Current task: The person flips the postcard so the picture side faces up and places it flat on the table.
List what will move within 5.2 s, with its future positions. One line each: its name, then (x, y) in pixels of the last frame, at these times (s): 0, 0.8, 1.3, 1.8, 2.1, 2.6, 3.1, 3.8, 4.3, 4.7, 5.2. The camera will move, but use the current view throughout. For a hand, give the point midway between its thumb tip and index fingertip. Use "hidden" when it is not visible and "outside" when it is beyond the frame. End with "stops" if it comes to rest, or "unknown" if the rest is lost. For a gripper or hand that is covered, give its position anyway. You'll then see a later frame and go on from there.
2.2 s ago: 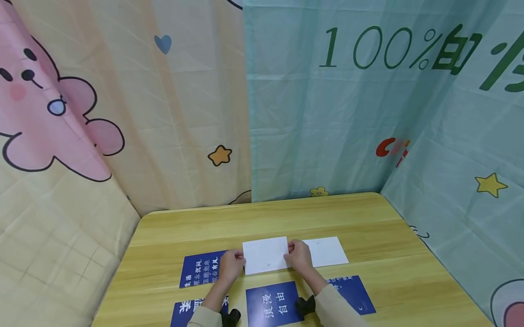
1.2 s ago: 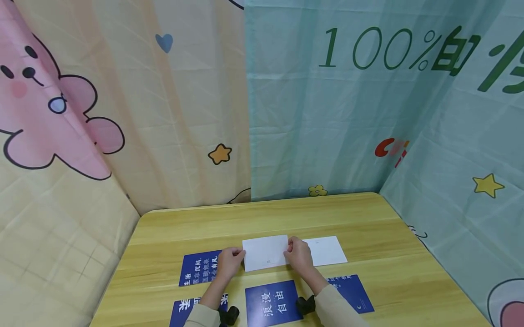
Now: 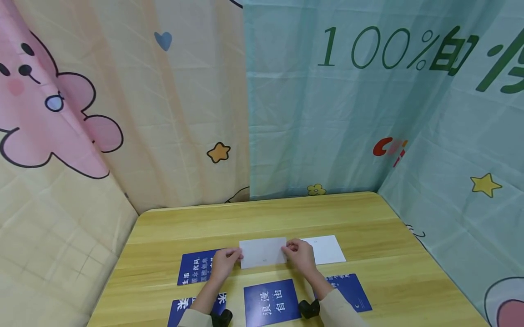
blue postcard with white back: (264, 253) (263, 253) (265, 256) (265, 258) (265, 260) (265, 263) (265, 264) (264, 260) stops
left hand: (239, 254) (238, 251) (237, 254) (238, 259) (238, 261) (238, 264) stops
right hand: (283, 250) (284, 248) (287, 250) (288, 254) (287, 256) (287, 259) (287, 259) (281, 260) stops

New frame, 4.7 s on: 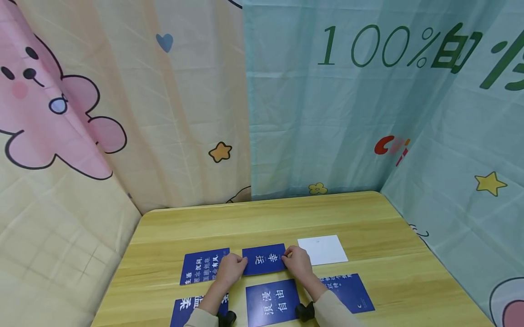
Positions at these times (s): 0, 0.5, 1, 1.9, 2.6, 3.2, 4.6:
left hand: (241, 266) (241, 266) (241, 266) (241, 265) (252, 263) (285, 256) (301, 261)
right hand: (282, 259) (282, 260) (282, 260) (282, 261) (283, 258) (301, 254) (341, 244)

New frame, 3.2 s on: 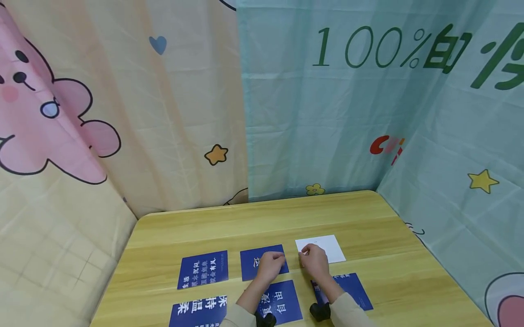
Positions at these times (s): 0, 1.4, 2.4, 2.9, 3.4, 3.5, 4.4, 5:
left hand: (283, 258) (299, 262) (300, 261) (295, 259) (300, 256) (300, 256) (302, 253) (300, 248)
right hand: (299, 255) (339, 244) (338, 248) (338, 249) (338, 250) (338, 250) (339, 245) (344, 237)

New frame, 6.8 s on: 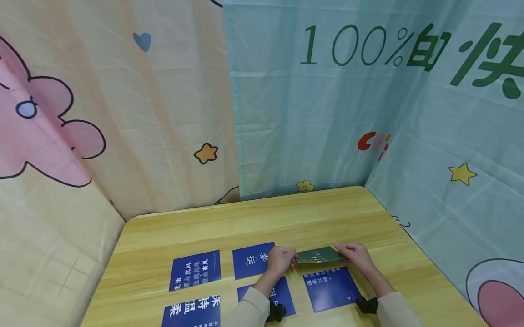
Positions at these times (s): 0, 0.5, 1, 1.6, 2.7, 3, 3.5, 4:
right hand: (336, 251) (334, 255) (332, 253) (332, 251) (331, 251) (331, 251) (331, 251) (325, 239)

